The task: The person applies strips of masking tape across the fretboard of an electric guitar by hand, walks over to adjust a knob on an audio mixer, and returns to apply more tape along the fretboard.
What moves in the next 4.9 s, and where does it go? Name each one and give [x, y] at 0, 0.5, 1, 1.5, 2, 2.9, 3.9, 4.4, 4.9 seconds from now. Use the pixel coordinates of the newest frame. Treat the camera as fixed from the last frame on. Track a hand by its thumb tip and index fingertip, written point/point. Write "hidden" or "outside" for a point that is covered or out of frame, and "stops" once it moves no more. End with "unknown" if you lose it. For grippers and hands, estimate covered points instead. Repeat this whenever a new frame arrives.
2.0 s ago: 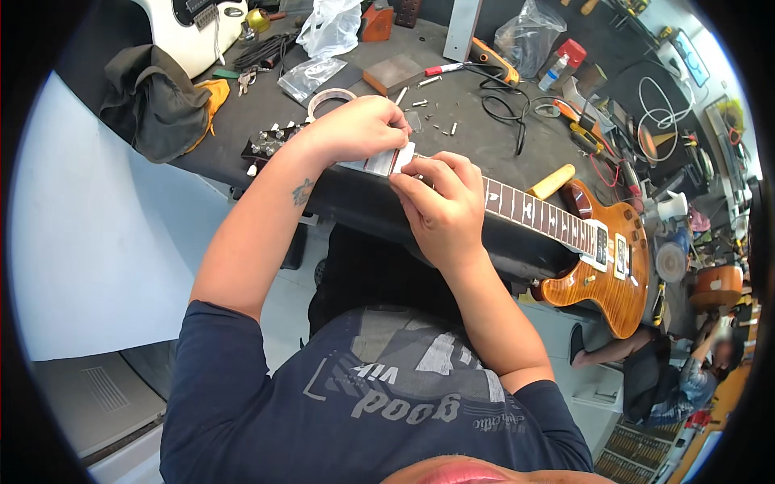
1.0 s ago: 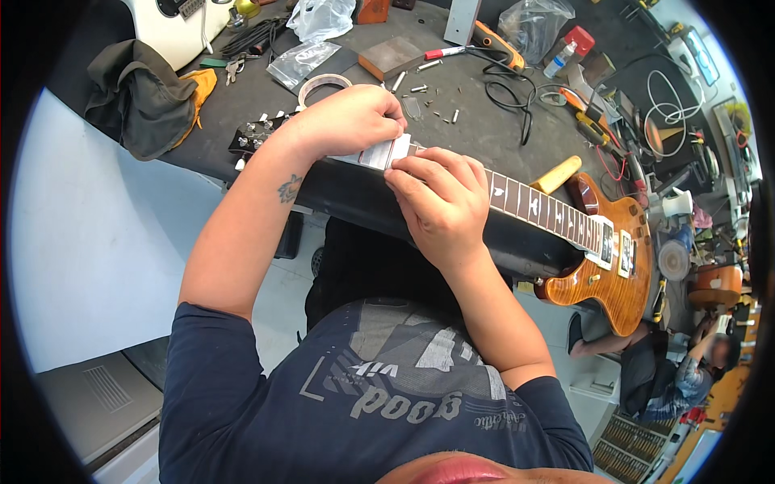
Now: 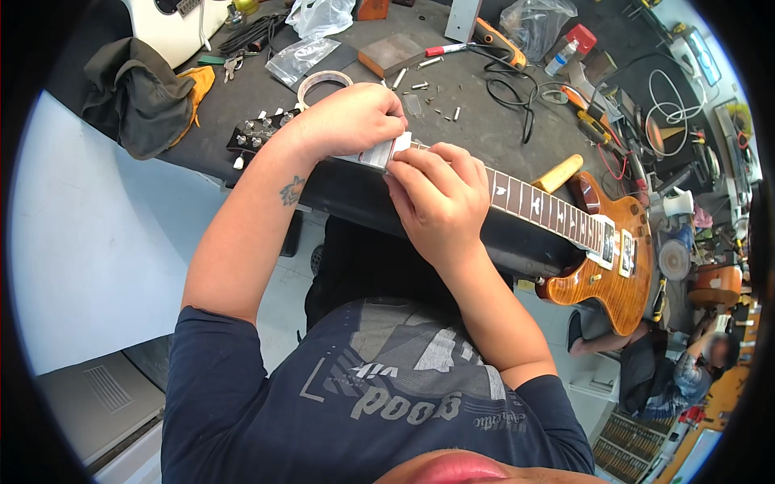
left hand: [400, 124]/[395, 125] [399, 124]/[396, 125] [402, 126]/[393, 131] [399, 126]/[392, 117] [402, 138]/[405, 129] [379, 177]/[383, 150] [395, 171]/[402, 143] [404, 172]/[427, 148] [505, 196]/[552, 174]
right hand: [398, 174]/[398, 163] [396, 180]/[394, 171] [397, 177]/[397, 170] [413, 186]/[417, 156] [420, 227]/[420, 216] [397, 235]/[399, 226] [387, 235]/[391, 225] [375, 243]/[392, 235] [398, 279]/[389, 264]

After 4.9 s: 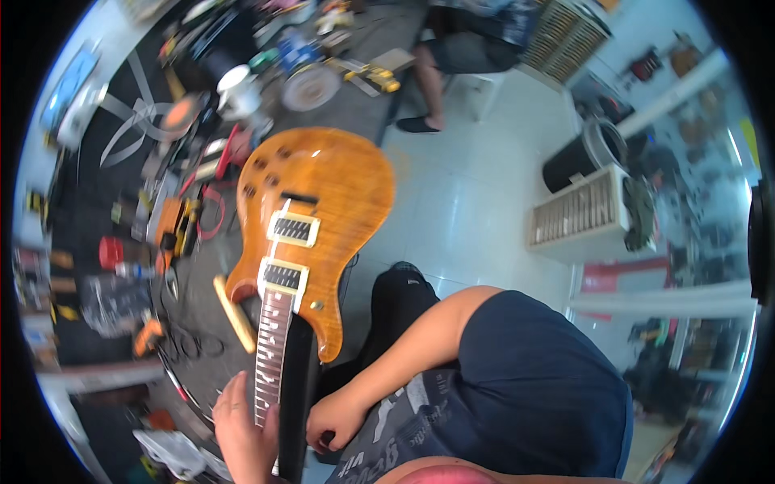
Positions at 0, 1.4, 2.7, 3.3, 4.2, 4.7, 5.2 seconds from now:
left hand: [271, 406]/[244, 368] [589, 111]/[586, 109] [597, 52]/[595, 53] [628, 81]/[626, 83] [629, 101]/[624, 100] stops

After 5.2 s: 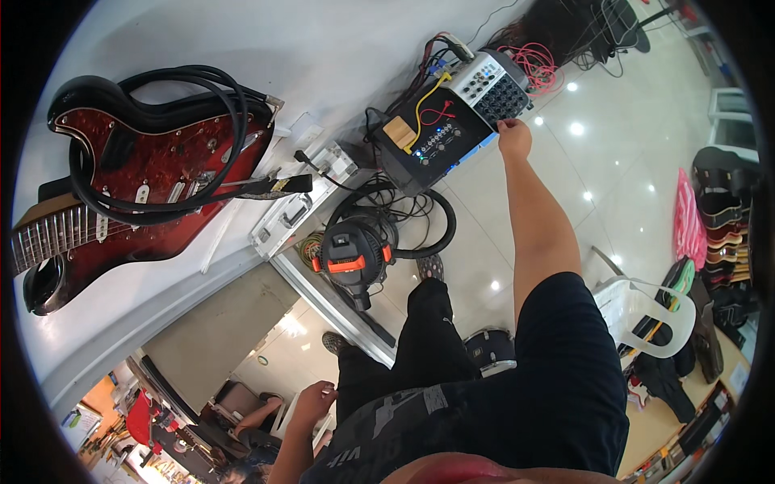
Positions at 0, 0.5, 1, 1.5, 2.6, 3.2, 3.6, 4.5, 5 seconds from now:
left hand: [336, 390]/[331, 384] [335, 388]/[331, 383] [337, 388]/[333, 382] [339, 390]/[334, 383] [341, 386]/[336, 379] [337, 382]/[335, 377] [340, 403]/[344, 402] [353, 456]/[357, 452] outside
right hand: [497, 117]/[503, 120] [489, 108]/[497, 110] [487, 107]/[491, 107] [496, 120]/[503, 118] [491, 136]/[503, 134] [415, 284]/[422, 275] [346, 295]/[350, 288] [287, 437]/[287, 431] [329, 470]/[329, 466]

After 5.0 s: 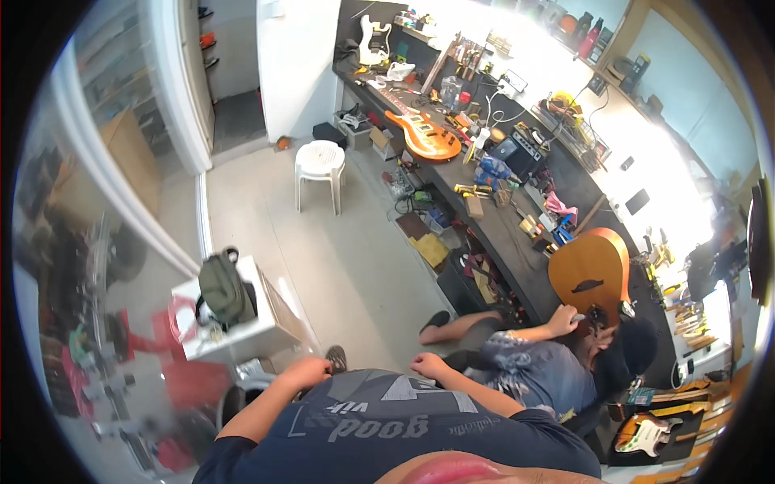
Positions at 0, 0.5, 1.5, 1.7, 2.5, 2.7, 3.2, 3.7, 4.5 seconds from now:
left hand: [329, 374]/[327, 370] [341, 243]/[339, 243] [363, 121]/[364, 123] [368, 106]/[371, 107] [374, 98]/[379, 95] [376, 101]/[385, 98] [378, 88]/[382, 89] [377, 87]/[381, 86] [372, 91]/[374, 90]
right hand: [409, 360]/[411, 360] [424, 304]/[428, 307] [381, 154]/[384, 160] [383, 143]/[387, 147] [372, 136]/[376, 139] [359, 130]/[363, 130] [354, 125]/[357, 126] [380, 85]/[384, 84] [383, 89]/[386, 88]

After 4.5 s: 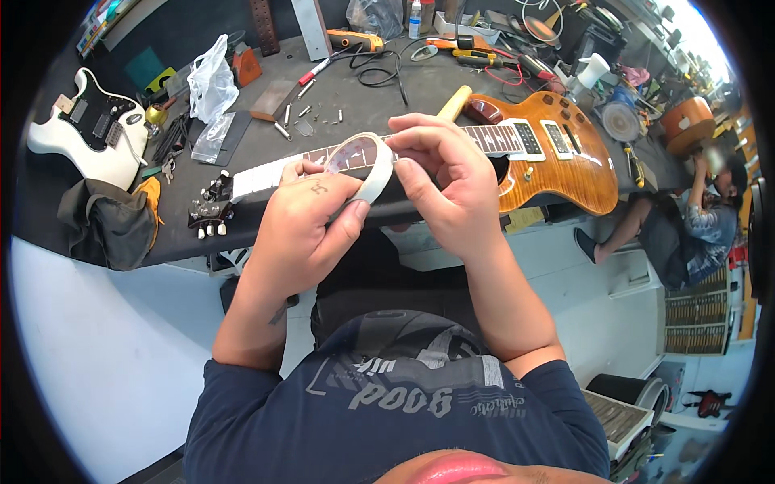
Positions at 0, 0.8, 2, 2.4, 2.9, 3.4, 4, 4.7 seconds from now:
roll of masking tape: [357, 171] [319, 156] [238, 137] [239, 146] stops
strip of white masking tape: hidden [374, 173] [372, 188] [340, 187] [312, 163] [316, 169] stops
left hand: [362, 209]/[365, 198] [340, 182]/[338, 181] [250, 130]/[250, 124] [331, 161]/[335, 165] [310, 143]/[313, 149] [314, 144]/[309, 150] stops
right hand: [400, 158]/[395, 141] [404, 175]/[406, 163] [404, 164]/[374, 165] [371, 161]/[341, 161] [318, 186]/[311, 166] [324, 187]/[315, 178] stops

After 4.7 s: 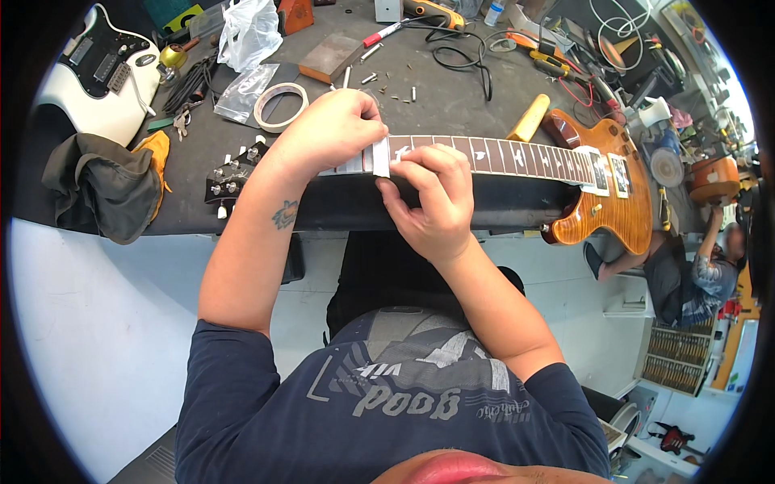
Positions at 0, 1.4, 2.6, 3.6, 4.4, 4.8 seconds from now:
left hand: [382, 127]/[371, 131] [376, 130]/[367, 136] [374, 137]/[375, 128] [377, 174]/[364, 150] [369, 168]/[363, 133] [271, 120]/[274, 111]
right hand: [388, 176]/[391, 168] [382, 175]/[383, 168] [383, 181]/[381, 170] [378, 220]/[384, 219] [379, 215]/[383, 213] [383, 211]/[388, 211]

